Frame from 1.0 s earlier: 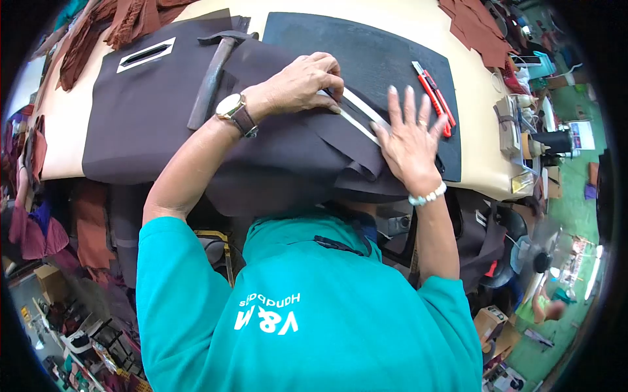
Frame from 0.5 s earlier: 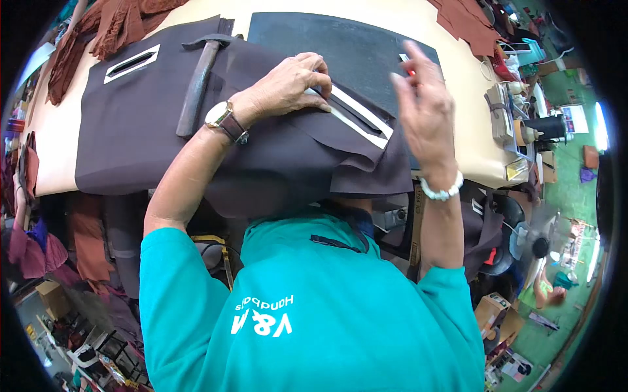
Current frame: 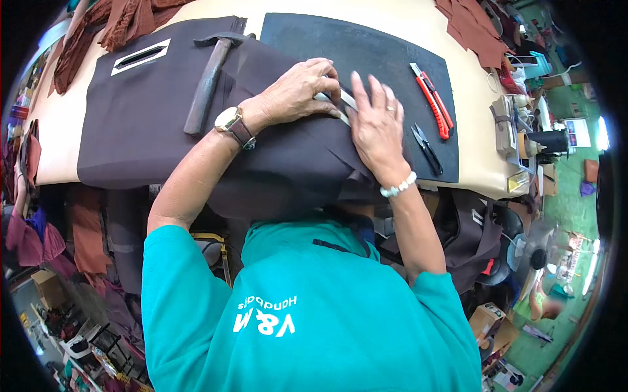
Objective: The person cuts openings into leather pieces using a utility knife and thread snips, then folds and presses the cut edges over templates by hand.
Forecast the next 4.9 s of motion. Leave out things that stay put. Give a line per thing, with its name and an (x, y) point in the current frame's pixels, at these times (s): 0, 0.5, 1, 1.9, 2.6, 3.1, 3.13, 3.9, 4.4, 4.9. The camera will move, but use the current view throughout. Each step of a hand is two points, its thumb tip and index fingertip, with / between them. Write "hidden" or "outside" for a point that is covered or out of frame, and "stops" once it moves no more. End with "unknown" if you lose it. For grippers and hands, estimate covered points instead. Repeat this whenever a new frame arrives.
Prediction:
dark brown leather panel with white-framed slot: (289, 145) (295, 140) (304, 134) (331, 64) (342, 70) (360, 72) (359, 72) (344, 79) (327, 77) (336, 69)
left hand: (336, 113)/(334, 95) (300, 102)/(296, 74) (314, 89)/(265, 31) (350, 140)/(336, 122) (357, 123)/(342, 113) (353, 128)/(350, 118) (351, 128)/(350, 119) (314, 122)/(309, 112) (297, 121)/(288, 100) (295, 126)/(287, 93)
right hand: (349, 109)/(357, 77) (315, 93)/(335, 53) (291, 49)/(293, 23) (442, 122)/(444, 109) (383, 57)/(385, 33) (389, 142)/(388, 124) (389, 143)/(388, 125) (364, 124)/(384, 97) (325, 115)/(336, 99) (348, 98)/(353, 75)

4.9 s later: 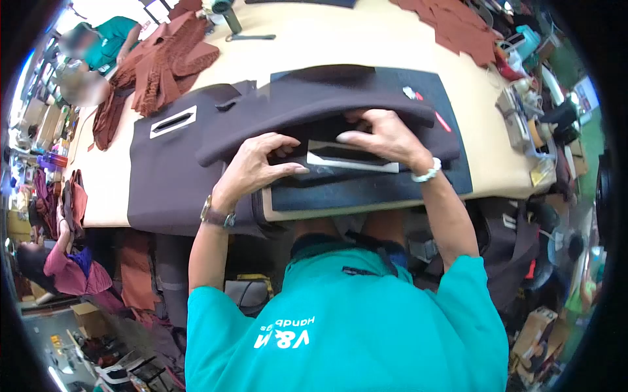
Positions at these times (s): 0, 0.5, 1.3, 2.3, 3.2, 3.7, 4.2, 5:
dark brown leather panel with white-framed slot: (329, 118) (320, 118) (191, 209) (185, 173) (175, 170) (171, 174) (178, 175) (193, 170)
left hand: (303, 172)/(295, 145) (286, 140)/(275, 123) (121, 282)/(119, 279) (131, 143)/(133, 138) (222, 203)/(209, 196) (211, 223)/(207, 212) (238, 219)/(235, 209) (159, 126)/(163, 122)
right hand: (344, 140)/(347, 117) (391, 141)/(390, 119) (258, 284)/(248, 271) (232, 100)/(229, 81) (227, 96)/(230, 70) stops

